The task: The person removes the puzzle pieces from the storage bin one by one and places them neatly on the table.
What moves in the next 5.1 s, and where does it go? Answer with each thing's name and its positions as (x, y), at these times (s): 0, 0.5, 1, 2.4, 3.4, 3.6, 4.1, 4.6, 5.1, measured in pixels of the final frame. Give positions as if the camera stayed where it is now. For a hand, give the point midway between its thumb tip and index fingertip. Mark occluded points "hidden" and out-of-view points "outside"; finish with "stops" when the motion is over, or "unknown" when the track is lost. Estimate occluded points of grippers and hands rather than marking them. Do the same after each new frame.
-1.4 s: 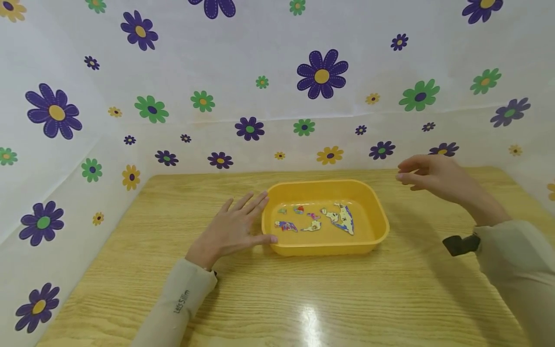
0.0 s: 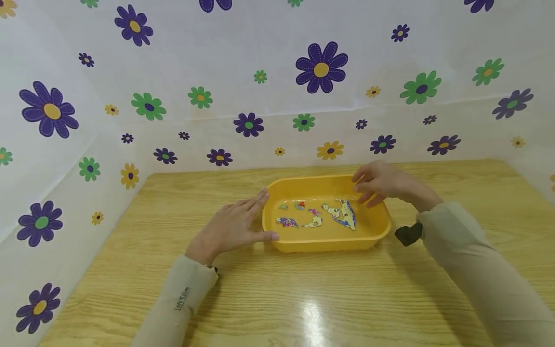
large cream and blue puzzle piece: (348, 215) (348, 215) (348, 215) (347, 216) (344, 206) (345, 205) (345, 199) (349, 191) (364, 182)
right hand: (352, 187) (350, 194) (348, 202) (341, 211) (338, 203) (340, 203) (340, 198) (345, 190) (358, 180)

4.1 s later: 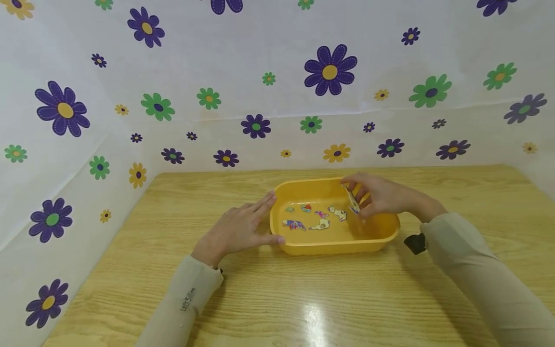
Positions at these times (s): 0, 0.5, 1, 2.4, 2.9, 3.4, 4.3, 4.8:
large cream and blue puzzle piece: (353, 201) (357, 194) (372, 185) (401, 197) (403, 203) stops
right hand: (347, 200) (352, 192) (366, 183) (397, 200) (388, 185) (355, 192) (337, 210) (338, 213)

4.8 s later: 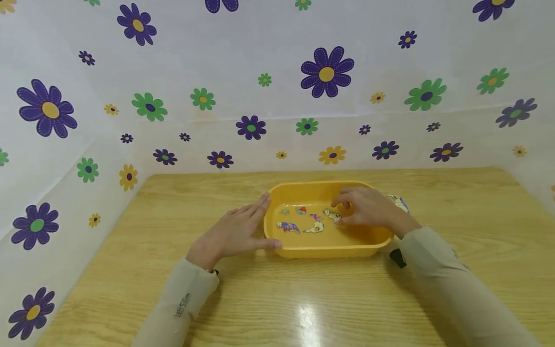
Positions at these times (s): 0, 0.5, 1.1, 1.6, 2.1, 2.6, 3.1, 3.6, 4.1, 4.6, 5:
medium cream puzzle piece: (335, 217) (335, 217) (336, 218) (339, 219) (338, 218) (343, 204) (361, 194) (374, 187) (391, 183) (401, 186) (410, 191)
right hand: (334, 215) (333, 217) (334, 219) (336, 221) (334, 219) (338, 206) (357, 195) (368, 188) (386, 185) (397, 188) (405, 192)

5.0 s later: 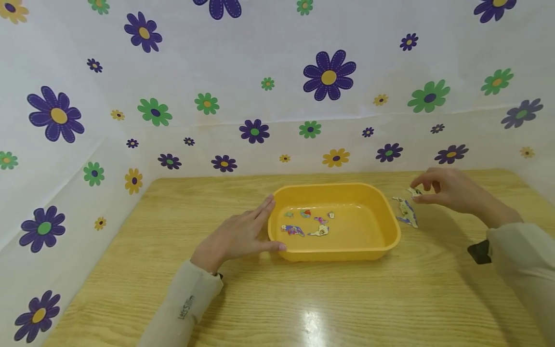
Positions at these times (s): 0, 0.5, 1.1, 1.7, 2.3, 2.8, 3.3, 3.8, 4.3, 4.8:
medium cream puzzle piece: (415, 193) (421, 195) (424, 200) (422, 210) stops
right hand: (409, 194) (415, 197) (419, 202) (419, 207) (400, 192) (374, 186) (353, 183) (334, 189) (329, 204) (331, 213)

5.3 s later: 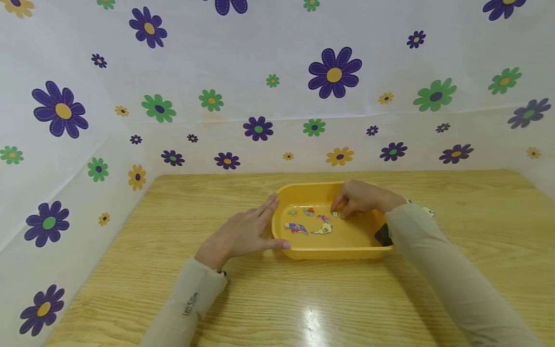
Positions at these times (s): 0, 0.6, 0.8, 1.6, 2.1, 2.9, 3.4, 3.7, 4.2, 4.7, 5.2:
tiny cream puzzle piece: (334, 213) (335, 214) (332, 212) (335, 200) (353, 189) (392, 184) (421, 189) (428, 193) (440, 200) (444, 210) (438, 210)
right hand: (336, 214) (335, 214) (332, 212) (334, 201) (350, 189) (388, 185) (416, 190) (423, 194) (434, 201) stops

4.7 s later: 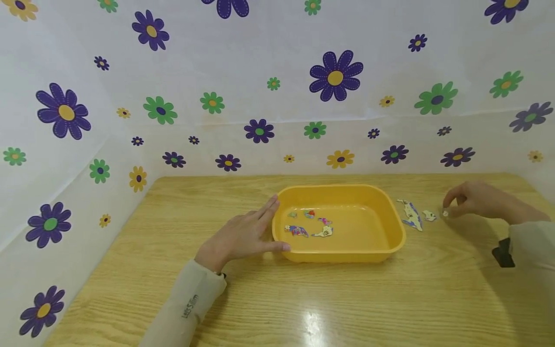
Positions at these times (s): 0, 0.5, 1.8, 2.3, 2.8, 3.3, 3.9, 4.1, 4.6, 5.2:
right hand: (441, 210) (438, 207) (443, 214) (423, 189) (400, 181) (367, 180) (341, 193) (336, 197) (329, 209) (327, 218)

